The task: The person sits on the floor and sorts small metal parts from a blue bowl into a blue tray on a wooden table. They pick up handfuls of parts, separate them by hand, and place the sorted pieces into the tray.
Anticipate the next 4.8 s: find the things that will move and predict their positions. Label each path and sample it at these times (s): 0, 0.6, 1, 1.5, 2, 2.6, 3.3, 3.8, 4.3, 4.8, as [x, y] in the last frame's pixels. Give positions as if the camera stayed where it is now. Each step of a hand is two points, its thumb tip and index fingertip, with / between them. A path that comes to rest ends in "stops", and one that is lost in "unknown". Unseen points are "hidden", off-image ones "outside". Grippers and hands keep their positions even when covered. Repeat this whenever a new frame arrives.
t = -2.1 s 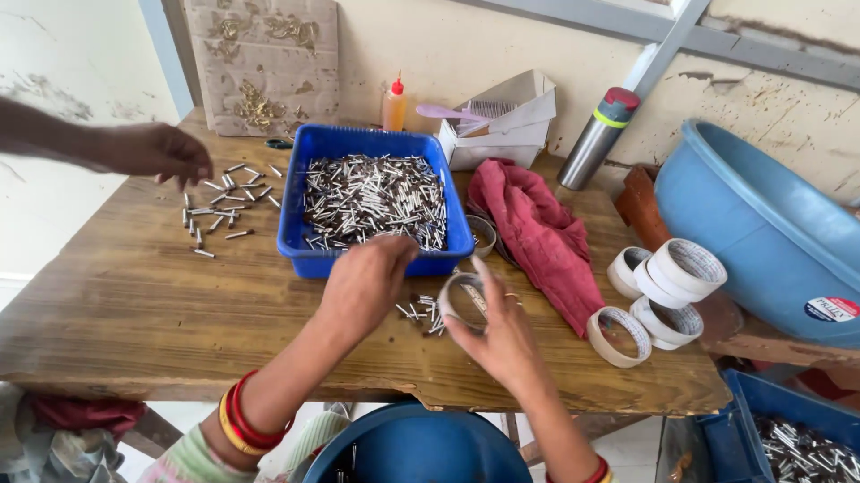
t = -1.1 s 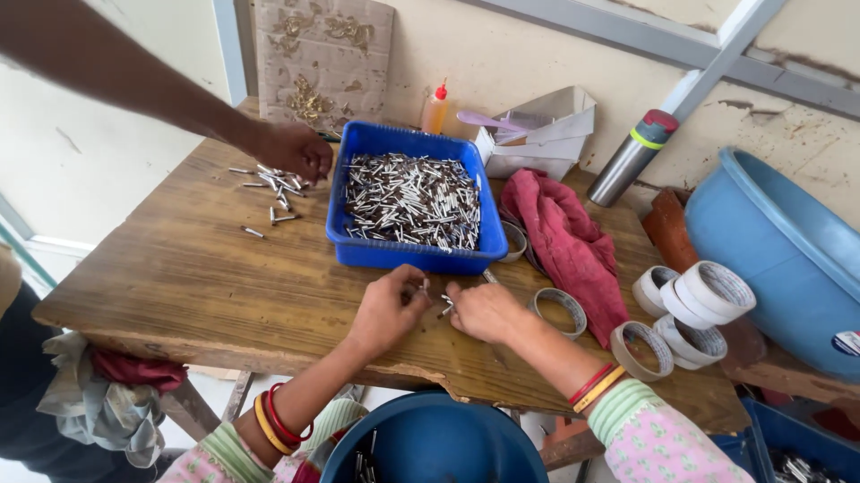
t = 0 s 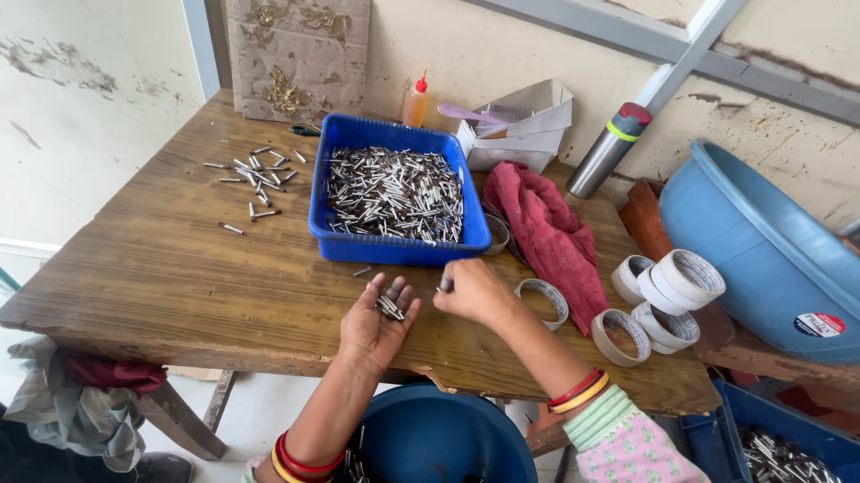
handful of small metal parts: [390, 307] [336, 312] [399, 469] outside outside outside outside outside outside outside
left hand: [368, 283]/[383, 277] [306, 292]/[324, 283] [381, 427]/[408, 422] outside/[423, 467] outside/[401, 438] outside/[417, 451] [402, 478]/[409, 462] outside/[419, 458] outside/[417, 464] outside/[408, 456]
right hand: [442, 301]/[453, 292] [370, 272]/[373, 273] [413, 467]/[402, 448] outside/[406, 461] outside/[395, 455] outside/[396, 464] outside/[414, 469] [454, 473]/outside [436, 478]/[432, 477] [423, 454]/[421, 454]

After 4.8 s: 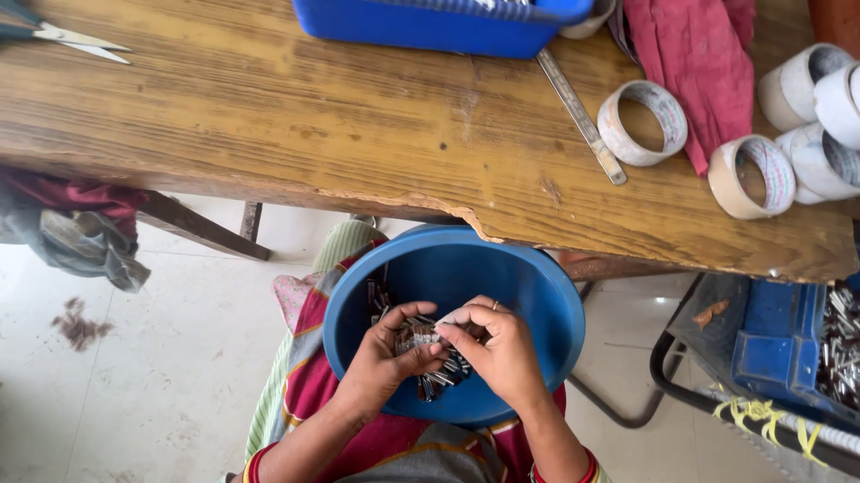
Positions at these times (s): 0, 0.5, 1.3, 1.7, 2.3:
handful of small metal parts: [417, 338] [400, 334] [422, 350] [411, 346] [417, 343]
left hand: [436, 346]/[435, 311] [411, 338]/[411, 298] [441, 355]/[437, 295] [415, 338]/[418, 318] [423, 346]/[434, 318]
right hand: [450, 320]/[449, 319] [406, 285]/[405, 275] [465, 324]/[456, 326] [500, 306]/[487, 324] [463, 340]/[460, 329]

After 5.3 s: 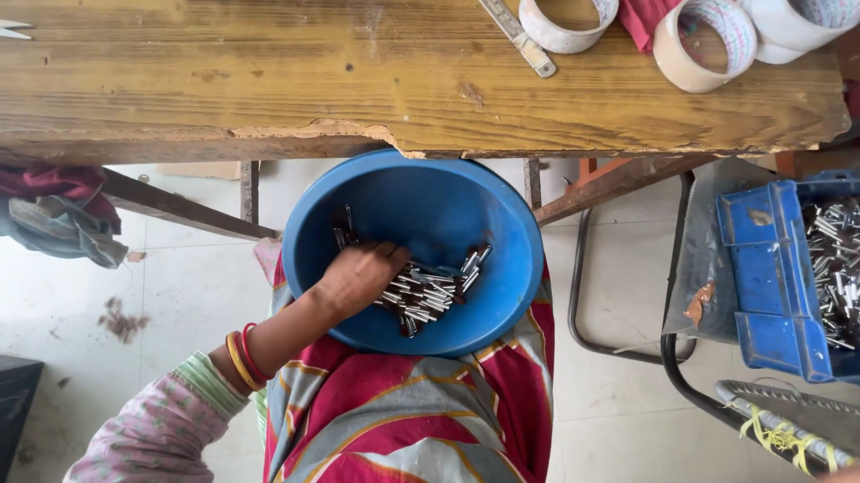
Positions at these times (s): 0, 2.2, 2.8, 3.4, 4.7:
handful of small metal parts: hidden hidden [412, 288] [395, 298] [389, 306]
blue crate of metal parts: [804, 275] outside [789, 313] stops
metal chair with woven back: [746, 342] outside [718, 353] stops
left hand: [388, 268]/[397, 261] [405, 289]/[415, 278] [418, 296]/[415, 268] [413, 297]/[420, 275] [411, 294]/[406, 257]
right hand: [833, 447]/[824, 416] [734, 320]/[768, 322] [401, 297]/[397, 268] [375, 338]/[368, 260] [415, 284]/[405, 258]

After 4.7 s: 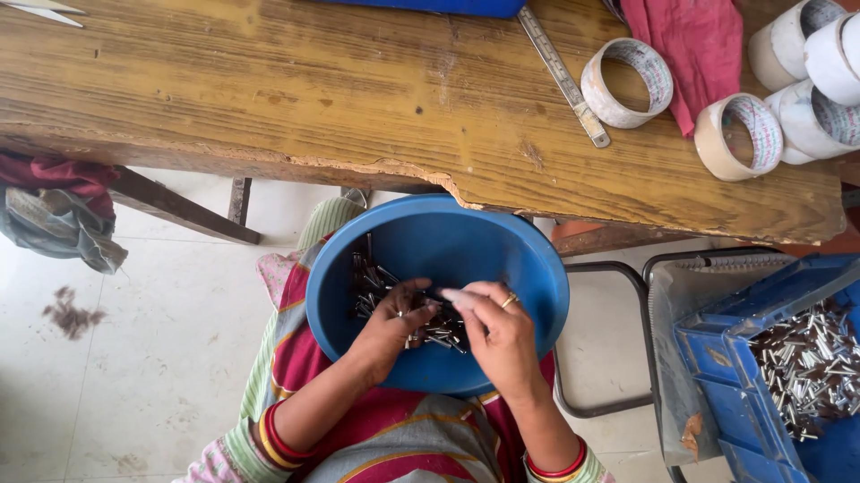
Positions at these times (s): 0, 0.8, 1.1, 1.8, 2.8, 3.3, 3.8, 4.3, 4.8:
handful of small metal parts: [408, 326] [459, 298] [462, 295] [378, 333] [412, 358] [365, 348] [345, 343] [406, 365] [379, 342]
small flat metal comb: hidden hidden hidden hidden hidden [407, 298] [393, 311] [468, 306] [417, 317]
left hand: [434, 316]/[429, 278] [415, 329]/[440, 294] [422, 342]/[443, 324] [391, 318]/[401, 299] [425, 346]/[433, 315] [371, 312]/[381, 298] [346, 302]/[353, 285] [419, 354]/[427, 324] [390, 318]/[393, 296]
right hand: [449, 310]/[445, 284] [471, 266]/[477, 282] [481, 265]/[474, 283] [424, 295]/[450, 310] [393, 391]/[388, 311] [437, 313]/[434, 300] [419, 331]/[425, 314] [389, 389]/[380, 320] [428, 321]/[420, 301]

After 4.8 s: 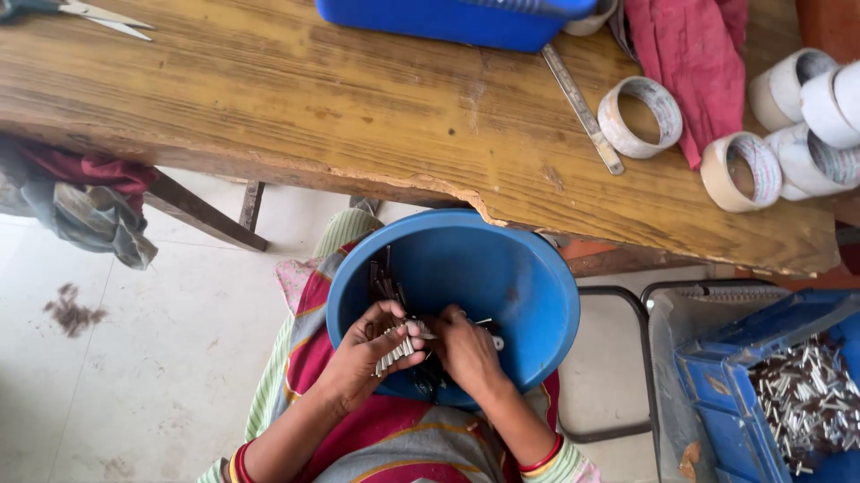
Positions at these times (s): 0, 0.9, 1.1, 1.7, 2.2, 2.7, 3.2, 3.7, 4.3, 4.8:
handful of small metal parts: [392, 350] [399, 333] [413, 339] [421, 335] [414, 331] [417, 327] [417, 328] [434, 339] [427, 342] [392, 332]
left hand: [404, 327]/[407, 306] [431, 355]/[410, 266] [434, 352]/[414, 262] [438, 345]/[414, 255] [431, 342]/[407, 255] [440, 349]/[417, 254] [440, 346]/[418, 258] [445, 350]/[434, 281] [427, 338]/[436, 319] [408, 315]/[414, 289]
right hand: [438, 333]/[431, 312] [451, 326]/[443, 324] [445, 328]/[445, 322] [456, 316]/[448, 309] [453, 316]/[446, 312] [461, 317]/[453, 314] [454, 320]/[448, 317] [447, 310]/[437, 301] [400, 382]/[405, 300] [443, 316]/[438, 301]

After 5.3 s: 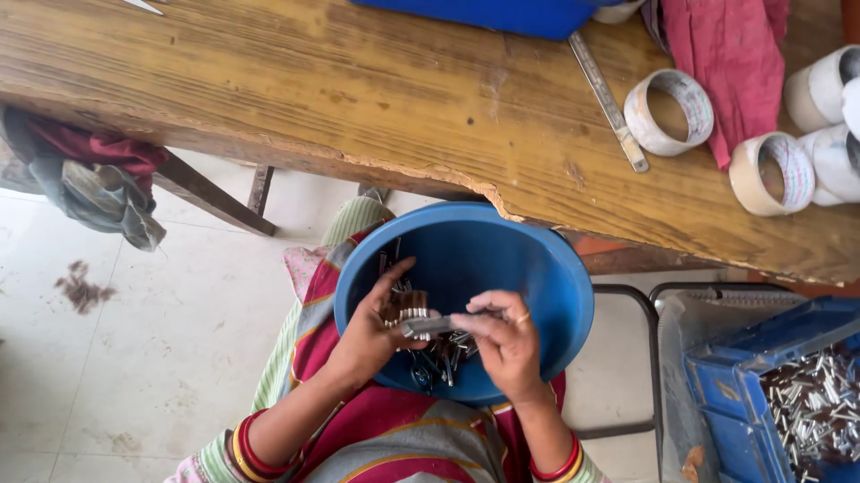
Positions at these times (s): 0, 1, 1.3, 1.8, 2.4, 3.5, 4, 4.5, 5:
handful of small metal parts: [413, 315] [417, 319] [416, 316] [422, 325] [429, 324] hidden hidden [424, 384] [395, 338]
small flat metal comb: [430, 326] [453, 325] [455, 314] [448, 321] [436, 323] hidden hidden [469, 316] [428, 291]
left hand: [424, 322]/[413, 266] [434, 329]/[410, 247] [433, 325]/[408, 245] [444, 344]/[417, 250] [451, 340]/[427, 245] unknown
right hand: [472, 317]/[456, 308] [453, 327]/[450, 290] [467, 320]/[466, 307] [463, 323]/[455, 317] [469, 310]/[464, 305] [431, 303]/[430, 264] unknown

